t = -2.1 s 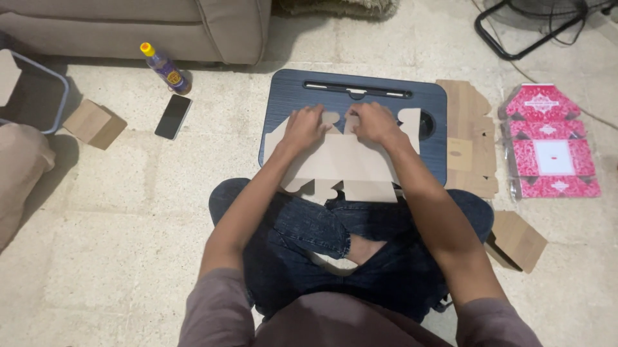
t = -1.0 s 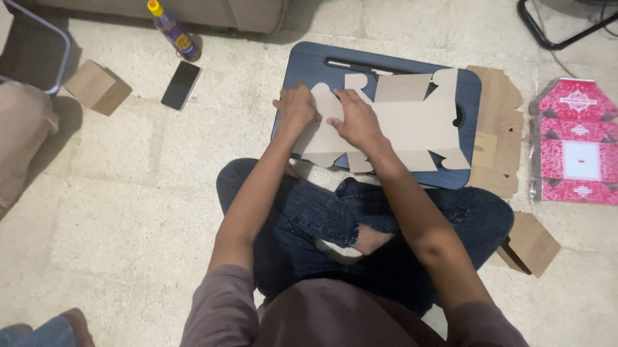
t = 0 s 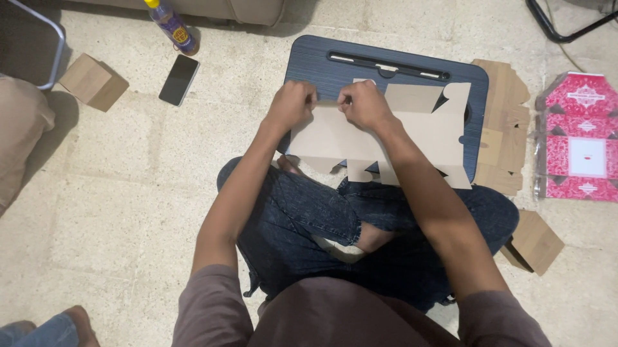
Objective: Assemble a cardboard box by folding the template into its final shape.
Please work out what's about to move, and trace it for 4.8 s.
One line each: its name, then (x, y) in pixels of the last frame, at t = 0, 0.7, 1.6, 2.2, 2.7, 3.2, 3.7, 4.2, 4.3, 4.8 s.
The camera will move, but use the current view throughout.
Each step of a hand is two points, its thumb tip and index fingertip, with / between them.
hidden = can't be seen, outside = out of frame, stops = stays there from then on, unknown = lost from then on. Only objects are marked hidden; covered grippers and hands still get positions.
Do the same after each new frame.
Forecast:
brown cardboard box template: (379, 135) (385, 132) (391, 136) (383, 133) (375, 137) (376, 138) (378, 133) (371, 131) (369, 126) (364, 120)
left hand: (311, 107)/(314, 106) (313, 128)/(315, 116) (326, 119)/(325, 113) (323, 104)/(315, 89) (299, 191)/(298, 187) (347, 175)/(334, 159) (339, 120)/(316, 101) (351, 89)/(332, 98) (348, 95)/(331, 90) (326, 96)/(312, 80)
right hand: (343, 106)/(340, 107) (326, 137)/(311, 110) (351, 143)/(343, 110) (381, 143)/(384, 116) (436, 119)/(458, 86) (412, 110)/(415, 100) (422, 139)/(434, 127) (412, 128)/(411, 118) (410, 127)/(409, 118) (425, 142)/(433, 125)

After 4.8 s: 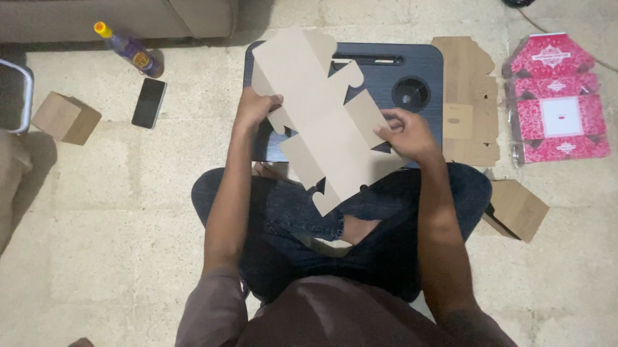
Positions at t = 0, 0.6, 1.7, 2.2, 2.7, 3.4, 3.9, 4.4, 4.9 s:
brown cardboard box template: (321, 118) (322, 128) (288, 138) (311, 108) (345, 113) (338, 122) (337, 134) (339, 138) (342, 131)
left hand: (281, 101)/(267, 87) (374, 88)/(350, 78) (326, 139)/(303, 117) (334, 138)/(345, 105) (322, 142)/(326, 138) (279, 149)/(279, 148) (288, 140)/(285, 143) (293, 143)/(291, 143) (299, 138)/(295, 141)
right hand: (380, 130)/(387, 112) (393, 128)/(401, 124) (356, 143)/(353, 142) (338, 169)/(340, 146) (335, 144)/(339, 118) (322, 137)/(318, 136) (319, 139)/(321, 139) (318, 145)/(317, 145) (317, 145)/(316, 148)

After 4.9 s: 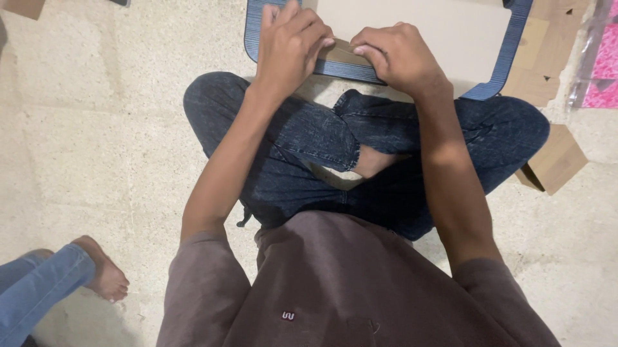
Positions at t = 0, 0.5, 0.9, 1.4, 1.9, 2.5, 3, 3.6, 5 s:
brown cardboard box template: (396, 27) (403, 30) (402, 41) (408, 36) (409, 37) (405, 29) (405, 25) (405, 27) (407, 20)
left hand: (334, 32)/(327, 36) (335, 41)/(329, 35) (327, 45)/(326, 48) (344, 46)/(340, 51) (344, 54)/(346, 39) (318, 58)/(310, 52) (311, 57)/(307, 54) (319, 52)/(321, 51) (325, 52)/(319, 55)
right hand: (355, 46)/(352, 50) (353, 44)/(341, 41) (348, 52)/(340, 53) (354, 58)/(346, 53) (356, 54)/(345, 52) (355, 64)/(342, 62) (355, 58)/(340, 55) (359, 59)/(346, 39) (364, 59)/(352, 60)

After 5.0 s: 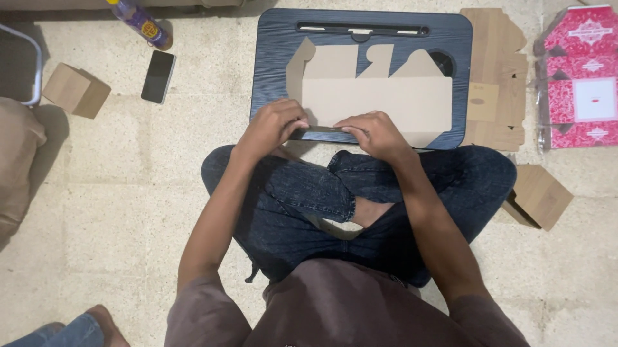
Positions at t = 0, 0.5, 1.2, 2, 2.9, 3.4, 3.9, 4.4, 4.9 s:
brown cardboard box template: (370, 98) (369, 97) (375, 81) (363, 70) (355, 60) (353, 61) stops
left hand: (310, 125)/(306, 128) (314, 121)/(313, 115) (328, 112)/(331, 110) (324, 108)/(328, 111) (325, 110)/(322, 119) (323, 113)/(325, 117) (324, 112)/(325, 115) (322, 114)/(326, 116) (330, 124)/(333, 111)
right hand: (342, 127)/(333, 129) (347, 129)/(342, 110) (370, 116)/(375, 117) (361, 104)/(368, 109) (344, 93)/(354, 98) (325, 111)/(345, 101) (331, 104)/(339, 107) (349, 96)/(348, 94) (337, 145)/(338, 135)

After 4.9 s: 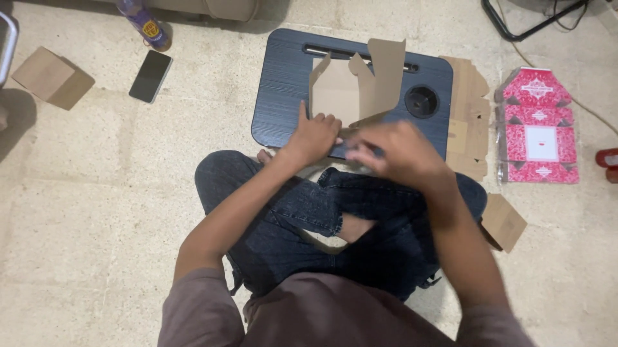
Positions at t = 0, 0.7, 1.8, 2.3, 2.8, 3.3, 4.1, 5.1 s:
brown cardboard box template: (355, 89) (343, 93) (375, 112) (357, 115) (346, 128) (347, 121) (355, 119) (359, 127)
left hand: (333, 141)/(336, 129) (337, 143)/(345, 130) (322, 151)/(309, 98) (341, 123)/(332, 122) (340, 139)/(327, 140) (338, 132)/(335, 123) (352, 123)/(355, 119) (358, 123)/(362, 122)
right hand: (350, 158)/(351, 149) (359, 132)/(372, 108) (379, 106)/(380, 116) (393, 123)/(380, 113) (372, 120)/(370, 120) (387, 113)/(381, 113) (376, 109)/(384, 103) (370, 113)/(371, 116)

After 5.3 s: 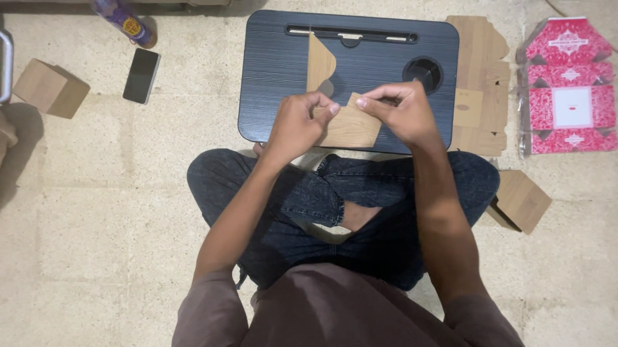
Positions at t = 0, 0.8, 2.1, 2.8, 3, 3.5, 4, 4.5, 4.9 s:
brown cardboard box template: (340, 118) (341, 118) (340, 126) (338, 126) (342, 127) stops
left hand: (335, 111)/(339, 112) (335, 108)/(338, 110) (338, 103)/(341, 105) (330, 99)/(333, 98) (342, 126)/(337, 120) (341, 121)/(339, 130) (337, 116)/(336, 125) (344, 119)/(342, 129) (332, 105)/(340, 113)
right hand: (356, 103)/(355, 99) (349, 106)/(351, 100) (349, 130)/(350, 124) (352, 129)/(352, 131) (358, 130)/(360, 131) (360, 115)/(374, 135) (359, 132)/(366, 133) (358, 139)/(377, 141) (357, 137)/(358, 140)

